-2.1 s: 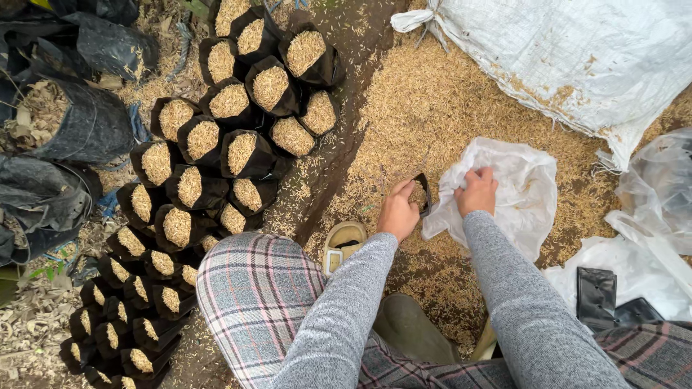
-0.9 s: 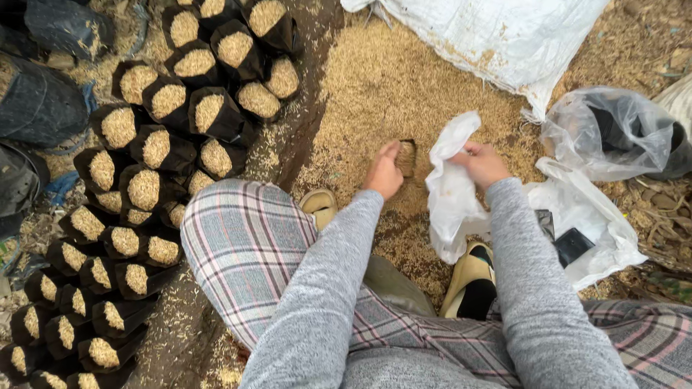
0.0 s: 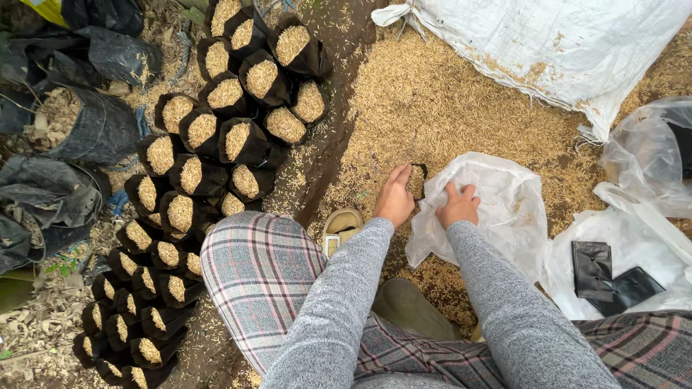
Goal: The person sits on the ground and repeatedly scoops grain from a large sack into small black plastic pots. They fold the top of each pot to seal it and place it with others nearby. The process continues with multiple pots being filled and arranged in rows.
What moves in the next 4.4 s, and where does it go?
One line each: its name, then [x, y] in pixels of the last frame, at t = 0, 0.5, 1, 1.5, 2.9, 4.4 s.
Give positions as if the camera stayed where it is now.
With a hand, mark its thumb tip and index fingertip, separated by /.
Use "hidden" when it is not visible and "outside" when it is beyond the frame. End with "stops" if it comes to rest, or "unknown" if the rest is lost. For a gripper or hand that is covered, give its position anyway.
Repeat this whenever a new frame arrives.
black plastic pot of grain: [415, 182] [420, 177] [458, 171] [467, 118] [492, 146] [532, 147]
thin white plastic bag: [489, 214] [471, 221] [481, 213] [514, 228] [534, 240] [534, 240]
left hand: [405, 194]/[408, 165] [406, 190]/[413, 159] [442, 180]/[453, 147] [453, 115]/[463, 85] [480, 144]/[503, 92] [482, 169]/[515, 114]
right hand: [437, 210]/[445, 181] [453, 200]/[457, 181] [490, 183]/[490, 161] [511, 149]/[515, 139] [525, 142]/[514, 151] [577, 112]/[566, 121]

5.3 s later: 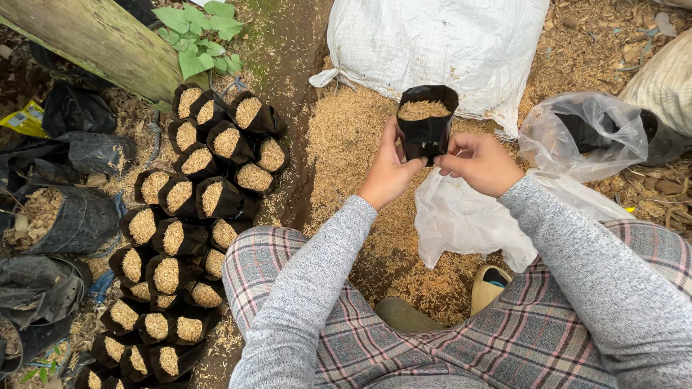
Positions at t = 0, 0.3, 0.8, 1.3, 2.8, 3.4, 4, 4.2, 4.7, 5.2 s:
black plastic pot of grain: [426, 122] [421, 131] [436, 140] [457, 159] [424, 123] [438, 140] [422, 152] [393, 143] [378, 157] [373, 161]
thin white plastic bag: [470, 219] [470, 219] [470, 219] [470, 219] [470, 219] [470, 219] [470, 219] [470, 219] [479, 201] [473, 188]
left hand: [422, 163]/[402, 112] [415, 167]/[397, 113] [411, 169]/[416, 115] [417, 166]/[427, 144] [416, 160]/[401, 124] [409, 152]/[397, 128] [391, 149]/[419, 147] [372, 144]/[403, 140] [352, 158]/[374, 153] [350, 164]/[365, 162]
right hand: [438, 162]/[443, 165] [449, 159]/[453, 161] [461, 130]/[447, 132] [473, 129]/[463, 137] [439, 164]/[442, 154] [456, 124]/[445, 130] [445, 143]/[434, 138] [452, 126]/[445, 126] [430, 204]/[454, 180] [416, 177]/[443, 150]

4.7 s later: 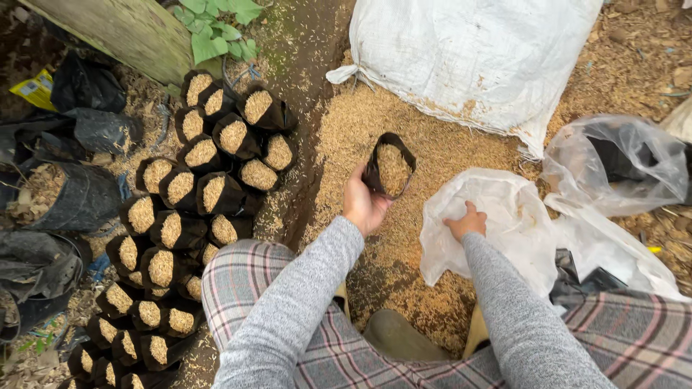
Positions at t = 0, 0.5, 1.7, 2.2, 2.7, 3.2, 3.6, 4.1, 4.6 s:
black plastic pot of grain: [389, 166] [384, 168] [401, 170] [450, 184] [443, 170] [423, 160] [428, 161] [442, 161] [459, 188]
thin white plastic bag: [492, 221] [487, 207] [474, 213] [504, 232] [510, 235] [478, 244] [473, 261] stops
left hand: [362, 165]/[386, 161] [359, 169]/[376, 169] [372, 163]/[383, 165] [416, 172]/[427, 175] [413, 168]/[430, 168] [391, 164]/[408, 160] [396, 161]/[412, 159] [407, 161]/[420, 154] [434, 168]/[457, 174]
right hand: [440, 216]/[468, 194] [428, 186]/[460, 161] [447, 177]/[446, 162] [483, 195]/[480, 168] [503, 189]/[500, 169] [458, 207]/[464, 183] [453, 192]/[455, 186] [480, 167]/[477, 173] [482, 170]/[484, 169]

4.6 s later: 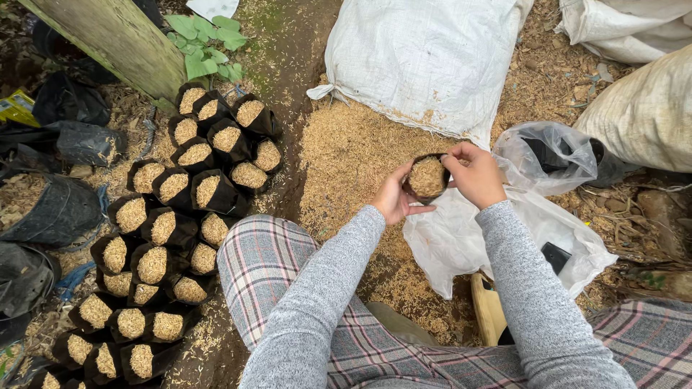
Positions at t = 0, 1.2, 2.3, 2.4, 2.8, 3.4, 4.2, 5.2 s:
black plastic pot of grain: [427, 178] [424, 178] [425, 191] [412, 185] [388, 184] [363, 187] [377, 181] [373, 157]
thin white plastic bag: [447, 240] [447, 240] [447, 240] [447, 240] [447, 240] [441, 200] [427, 189] [412, 220]
left hand: [405, 164]/[424, 169] [401, 163]/[417, 170] [399, 174]/[415, 179] [392, 172]/[414, 178] [367, 172]/[387, 177] [342, 169]/[355, 176] [355, 168]/[365, 174] [348, 154]/[364, 149]
right hand: [445, 158]/[445, 158] [444, 167]/[440, 166] [437, 165]/[430, 162] [443, 159]/[434, 158] [430, 220]/[439, 214] [391, 213]/[407, 191] [420, 174]/[414, 166] [416, 194]/[418, 183]

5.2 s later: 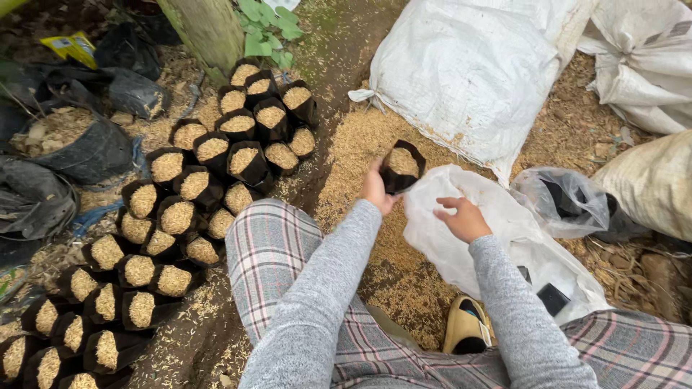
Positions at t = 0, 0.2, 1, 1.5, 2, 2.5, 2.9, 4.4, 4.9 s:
black plastic pot of grain: [401, 166] [414, 168] [411, 196] [421, 193] [405, 186] [298, 132] [40, 238] [100, 240] [89, 238]
left hand: [378, 158]/[393, 158] [390, 155]/[405, 154] [391, 177]/[411, 187] [400, 174]/[417, 183] [409, 180]/[403, 174] [295, 136]/[283, 126] [52, 246]/[55, 241] [112, 226]/[96, 221] [102, 223]/[80, 231]
right hand: [435, 209]/[438, 200] [443, 172]/[438, 177] [432, 181]/[425, 185] [442, 182]/[436, 190] [426, 170]/[421, 170] [457, 147]/[457, 145] [448, 181]/[448, 193] unknown

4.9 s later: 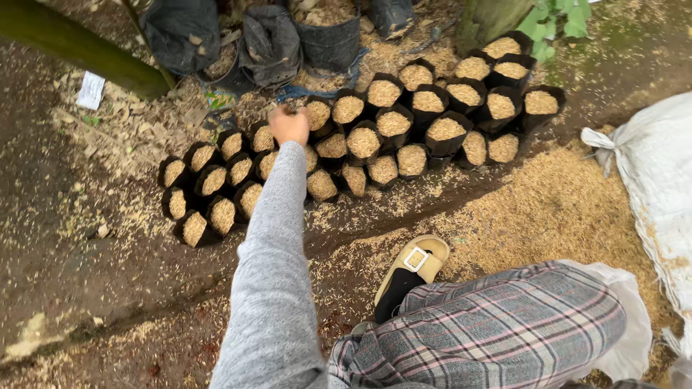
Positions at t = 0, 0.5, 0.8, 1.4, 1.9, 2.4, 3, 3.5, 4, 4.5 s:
left hand: [306, 106]/[287, 101] [687, 163]/[650, 173] [639, 309]/outside [553, 285]/[562, 259] [618, 336]/[623, 304] [672, 286]/[629, 259] [672, 279]/[659, 256] [670, 283]/[663, 265] [671, 279]/[657, 258] [671, 280]/[656, 258]
right hand: [661, 341]/[641, 353] [662, 368]/[643, 355] outside/[578, 385] outside outside outside [668, 319]/[690, 314] [657, 324]/[683, 309] [671, 329]/outside [679, 328]/outside

